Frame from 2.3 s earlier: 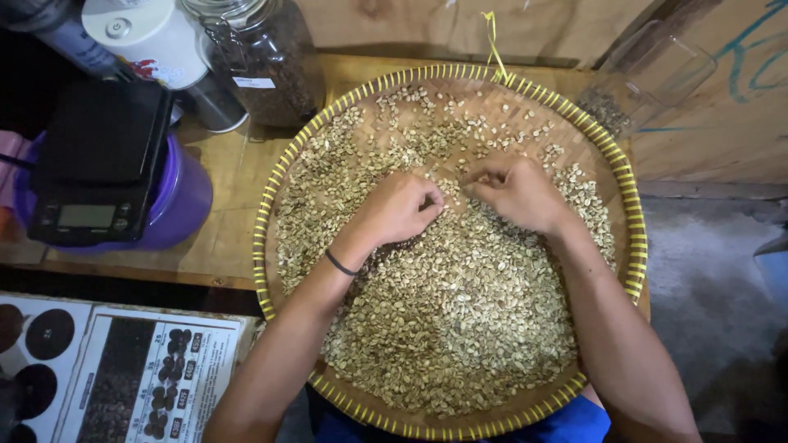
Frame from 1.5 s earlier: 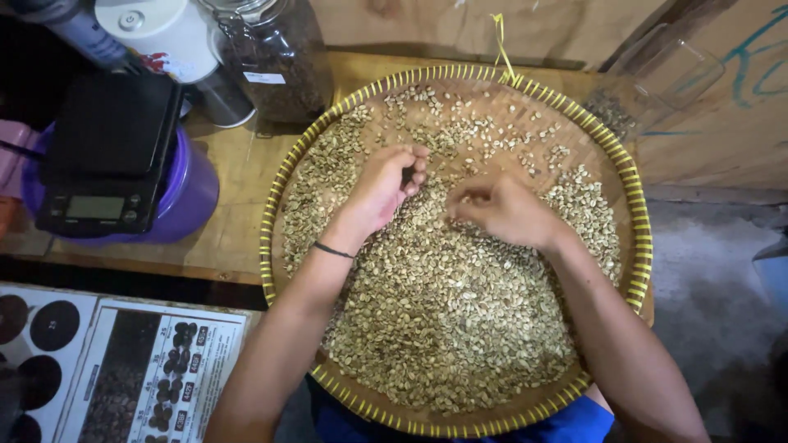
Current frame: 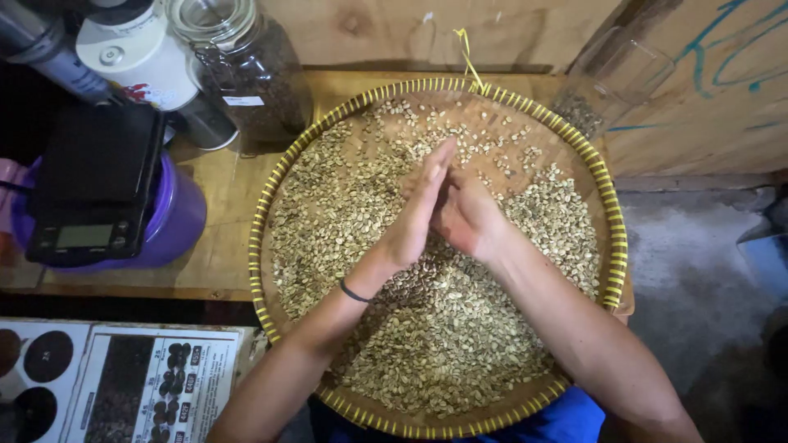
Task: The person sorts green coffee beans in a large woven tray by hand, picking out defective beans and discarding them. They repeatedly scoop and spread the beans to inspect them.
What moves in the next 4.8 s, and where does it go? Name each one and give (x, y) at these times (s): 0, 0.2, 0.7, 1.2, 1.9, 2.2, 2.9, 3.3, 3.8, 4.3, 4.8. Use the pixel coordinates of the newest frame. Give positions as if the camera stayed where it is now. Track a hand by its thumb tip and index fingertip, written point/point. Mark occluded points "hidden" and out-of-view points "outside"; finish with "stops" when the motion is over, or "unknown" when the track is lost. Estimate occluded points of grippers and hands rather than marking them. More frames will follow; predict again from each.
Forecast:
pile of green coffee beans: (431, 283) (431, 283) (431, 283) (431, 283) (440, 274) stops
left hand: (441, 172)/(457, 142) (413, 160)/(449, 114) (451, 213)/(433, 162) (453, 217)/(432, 168) (431, 286)/(440, 293) (419, 238)/(430, 247) (368, 168)/(379, 165) (389, 195)/(395, 179) (412, 206)/(419, 180) (447, 190)/(441, 154) (422, 195)/(428, 175)
right hand: (452, 161)/(420, 171) (455, 168)/(425, 173) (510, 118)/(502, 138) (602, 60)/(590, 56) (490, 300)/(469, 310) (459, 254)/(439, 257) (493, 175)/(475, 168) (486, 173)/(481, 162) (477, 186)/(462, 175) (453, 188)/(455, 153) (469, 183)/(461, 175)

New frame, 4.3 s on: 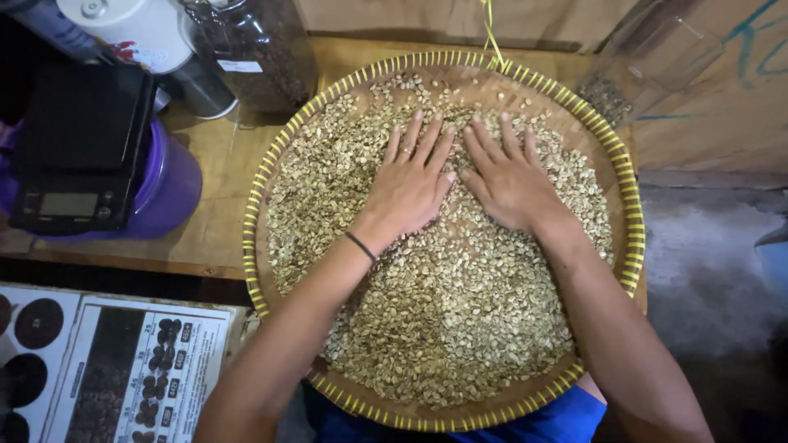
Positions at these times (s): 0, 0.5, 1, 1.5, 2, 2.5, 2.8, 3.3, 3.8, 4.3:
left hand: (454, 172)/(450, 132) (428, 176)/(435, 155) (436, 172)/(442, 163) (456, 172)/(461, 168) (449, 175)/(446, 169) (420, 174)/(418, 171) (421, 168)/(429, 162) (453, 177)/(455, 179) (427, 150)/(428, 149) (419, 168)/(423, 162)
right hand: (461, 170)/(465, 132) (479, 165)/(470, 156) (465, 176)/(461, 167) (490, 162)/(483, 156) (466, 173)/(465, 164) (459, 173)/(465, 173) (464, 165)/(472, 158) (494, 143)/(486, 132) (458, 173)/(457, 168) (491, 146)/(486, 146)

